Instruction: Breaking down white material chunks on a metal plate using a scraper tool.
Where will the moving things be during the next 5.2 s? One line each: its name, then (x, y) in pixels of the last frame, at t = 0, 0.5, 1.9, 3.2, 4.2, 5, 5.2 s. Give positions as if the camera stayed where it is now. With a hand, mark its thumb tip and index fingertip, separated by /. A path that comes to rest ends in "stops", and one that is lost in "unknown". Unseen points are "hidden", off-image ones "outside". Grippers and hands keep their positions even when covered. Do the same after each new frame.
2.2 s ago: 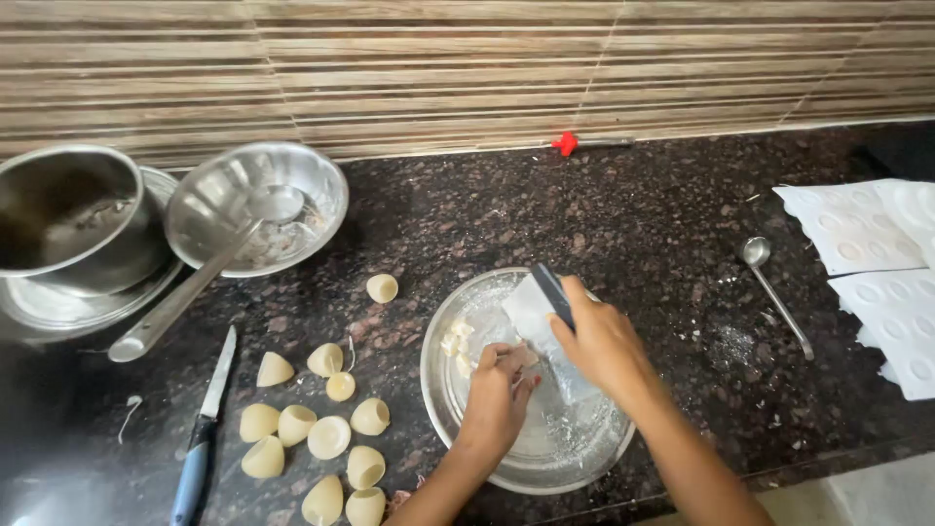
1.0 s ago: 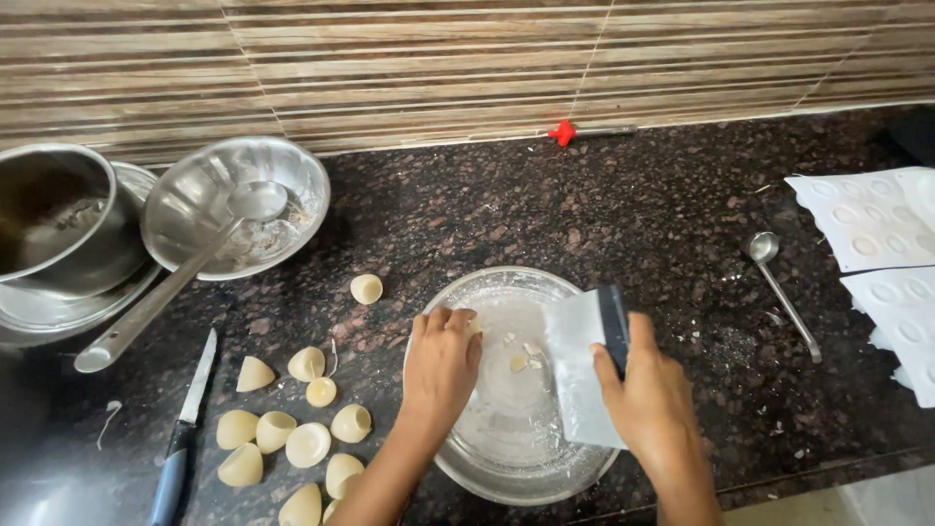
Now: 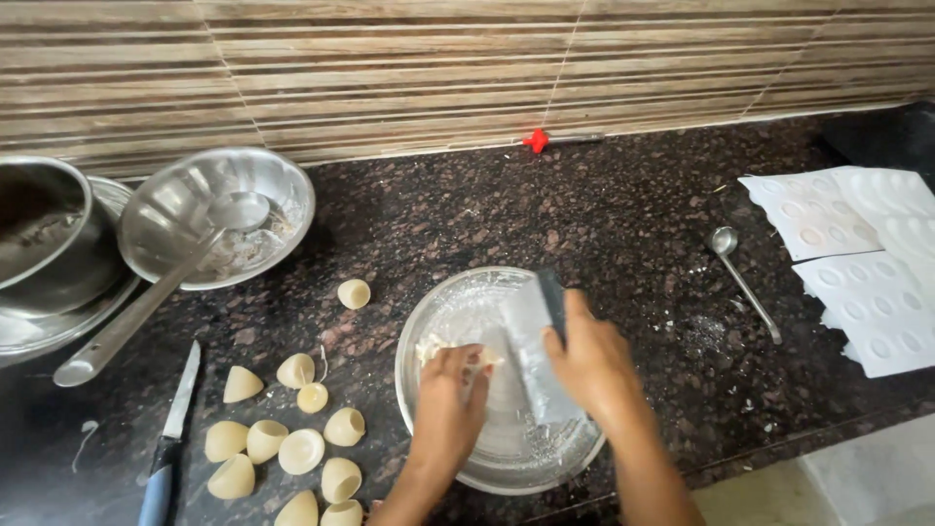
metal bench scraper with dark handle: (541, 345) (549, 358) (511, 305) (503, 363) (622, 384) (556, 337) (574, 311)
small round yellowish chunk: (313, 397) (313, 397) (313, 397) (313, 397) (538, 393) (529, 369) (529, 369)
left hand: (486, 372)/(479, 350) (509, 368)/(504, 358) (508, 363)/(509, 355) (228, 471)/(223, 450) (540, 405)/(526, 407) (497, 317)/(496, 290) (473, 325)/(476, 285)
right hand: (550, 331)/(569, 308) (556, 350)/(581, 324) (529, 329)/(537, 295) (503, 351)/(522, 318) (632, 368)/(645, 350) (556, 336)/(569, 312) (578, 311)/(591, 297)

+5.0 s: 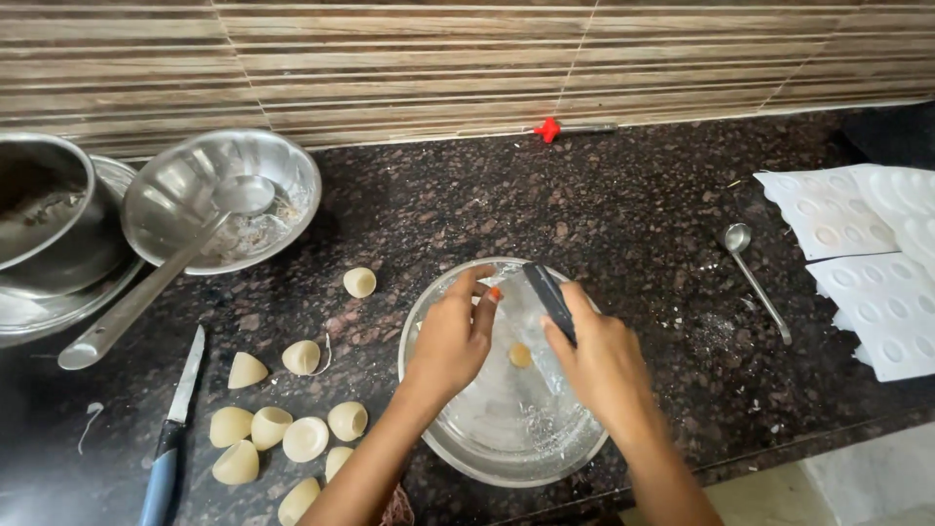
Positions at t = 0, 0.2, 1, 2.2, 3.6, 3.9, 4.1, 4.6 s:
metal bench scraper with dark handle: (546, 319) (564, 293) (557, 335) (556, 335) (540, 313) (533, 304) (531, 294) (529, 329)
left hand: (489, 298)/(489, 271) (465, 306)/(469, 266) (540, 276)/(577, 257) (541, 273)/(553, 286) (530, 259)/(548, 252) (519, 256)/(549, 263) (516, 258)/(544, 263) (512, 281)/(537, 291)
right hand: (546, 317)/(560, 294) (568, 293)/(582, 279) (543, 345)/(555, 312) (546, 351)/(565, 341) (535, 326)/(547, 299) (534, 322)/(543, 294) (532, 313)/(539, 292) (525, 340)/(535, 315)

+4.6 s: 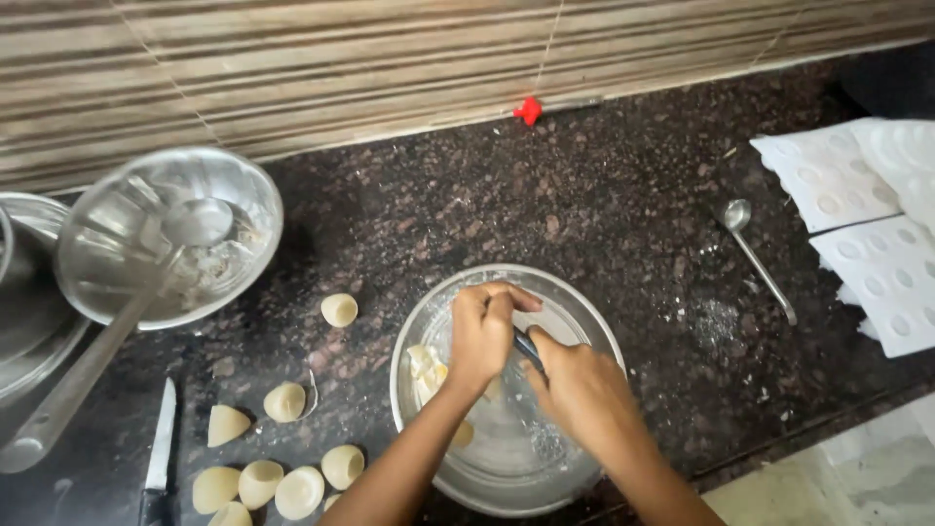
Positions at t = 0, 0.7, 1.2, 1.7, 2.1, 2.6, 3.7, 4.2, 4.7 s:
metal bench scraper with dark handle: (526, 348) (551, 368) (540, 358) (521, 342) (507, 330) (516, 354) (485, 348) (589, 365) (558, 349)
small round yellowish chunk: (462, 434) (462, 434) (462, 434) (462, 434) (462, 434) (462, 434) hidden (519, 401) hidden
left hand: (503, 295)/(532, 302) (502, 385)/(483, 379) (490, 318)/(469, 300) (501, 305)/(534, 300) (483, 301)/(518, 296) (492, 312)/(524, 318) (454, 451)/(461, 442) (503, 404)/(512, 375) (539, 317)/(502, 283)
right hand: (522, 361)/(531, 331) (560, 384)/(579, 385) (540, 370)/(553, 349) (527, 368)/(534, 340) (519, 357)/(513, 320) (520, 376)/(523, 350) (497, 356)/(509, 337) (601, 371)/(614, 349) (560, 380)/(578, 336)

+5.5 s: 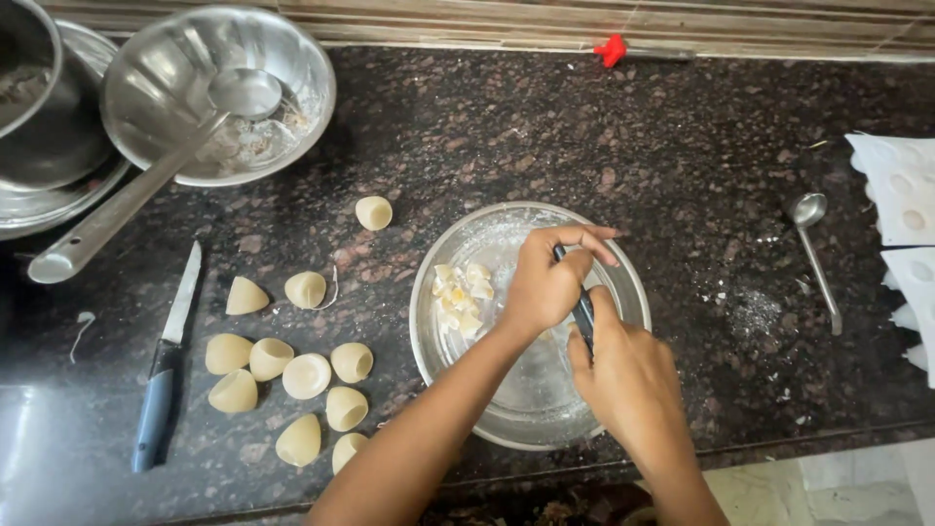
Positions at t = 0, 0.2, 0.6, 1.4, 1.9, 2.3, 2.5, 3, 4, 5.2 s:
metal bench scraper with dark handle: (581, 310) (575, 317) (579, 318) (539, 318) (573, 345) (641, 350) (633, 348) (633, 339) (633, 329) (617, 339)
cream cone-shaped chunk: (234, 392) (234, 392) (234, 392) (234, 392) (234, 392) (234, 392) (234, 392) (241, 414) (578, 350) (578, 350)
left hand: (580, 261)/(612, 260) (577, 262)/(602, 267) (585, 268)/(612, 270) (459, 420)/(468, 371) (312, 318)/(294, 289) (319, 438)/(303, 407) (302, 458)/(270, 441) (262, 433)/(215, 404) (585, 238)/(575, 218) (669, 263)/(620, 277)
right hand: (573, 332)/(595, 293) (566, 334)/(592, 295) (592, 344)/(598, 313) (544, 318)/(558, 291) (585, 347)/(607, 324) (653, 351)/(658, 336) (647, 348)/(651, 330) (647, 337)/(652, 318) (649, 354)/(665, 337) (609, 353)/(627, 311)

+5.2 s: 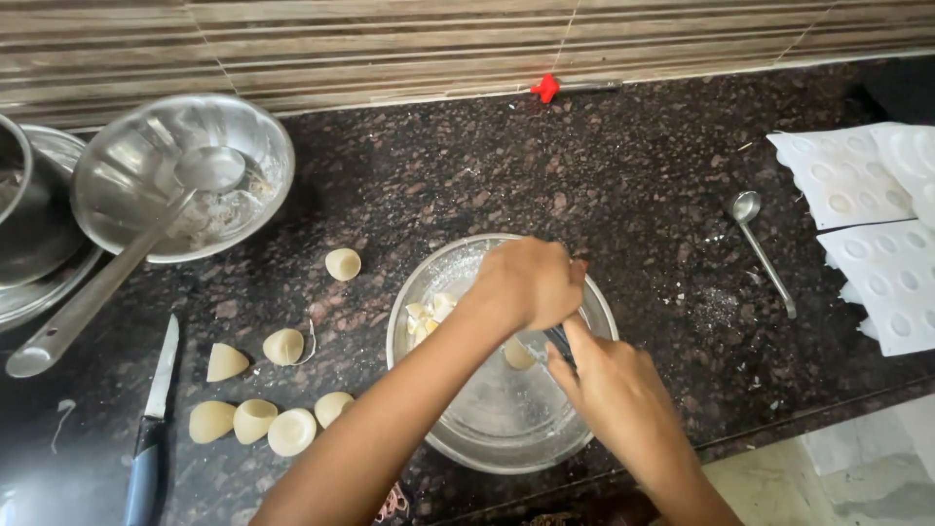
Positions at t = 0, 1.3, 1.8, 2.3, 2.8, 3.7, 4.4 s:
metal bench scraper with dark handle: (555, 340) (565, 356) (560, 349) (532, 319) (531, 328) (554, 318) (554, 331)
left hand: (585, 265)/(552, 285) (576, 291)/(558, 300) (575, 288)/(552, 302) (554, 274)/(550, 279) (553, 273)/(537, 287) (526, 237)/(529, 227) (508, 359)/(504, 352)
right hand: (549, 354)/(559, 314) (554, 363)/(567, 341) (555, 366)/(557, 315) (544, 341)/(545, 294) (544, 356)/(546, 298) (557, 339)/(568, 307) (563, 349)/(580, 329)

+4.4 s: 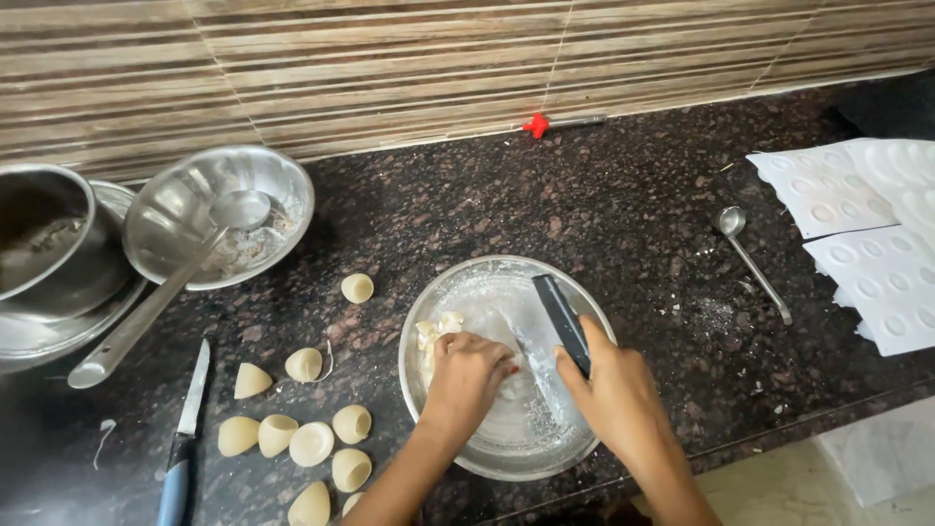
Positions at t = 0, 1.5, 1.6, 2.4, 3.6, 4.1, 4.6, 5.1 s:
metal bench scraper with dark handle: (551, 339) (528, 348) (529, 343) (543, 357) (524, 333) (652, 339) (637, 342) (600, 339)
left hand: (512, 370)/(507, 364) (519, 310)/(527, 332) (520, 303)/(529, 324) (512, 373)/(502, 370) (523, 298)/(533, 309) (553, 385)/(544, 349) (507, 346)/(525, 329) (550, 358)/(529, 356)
right hand: (559, 355)/(575, 337) (534, 368)/(544, 336) (534, 365)/(544, 335) (553, 369)/(568, 353) (530, 360)/(542, 326) (657, 342)/(672, 337) (645, 345)/(659, 339) (608, 342)/(623, 335)

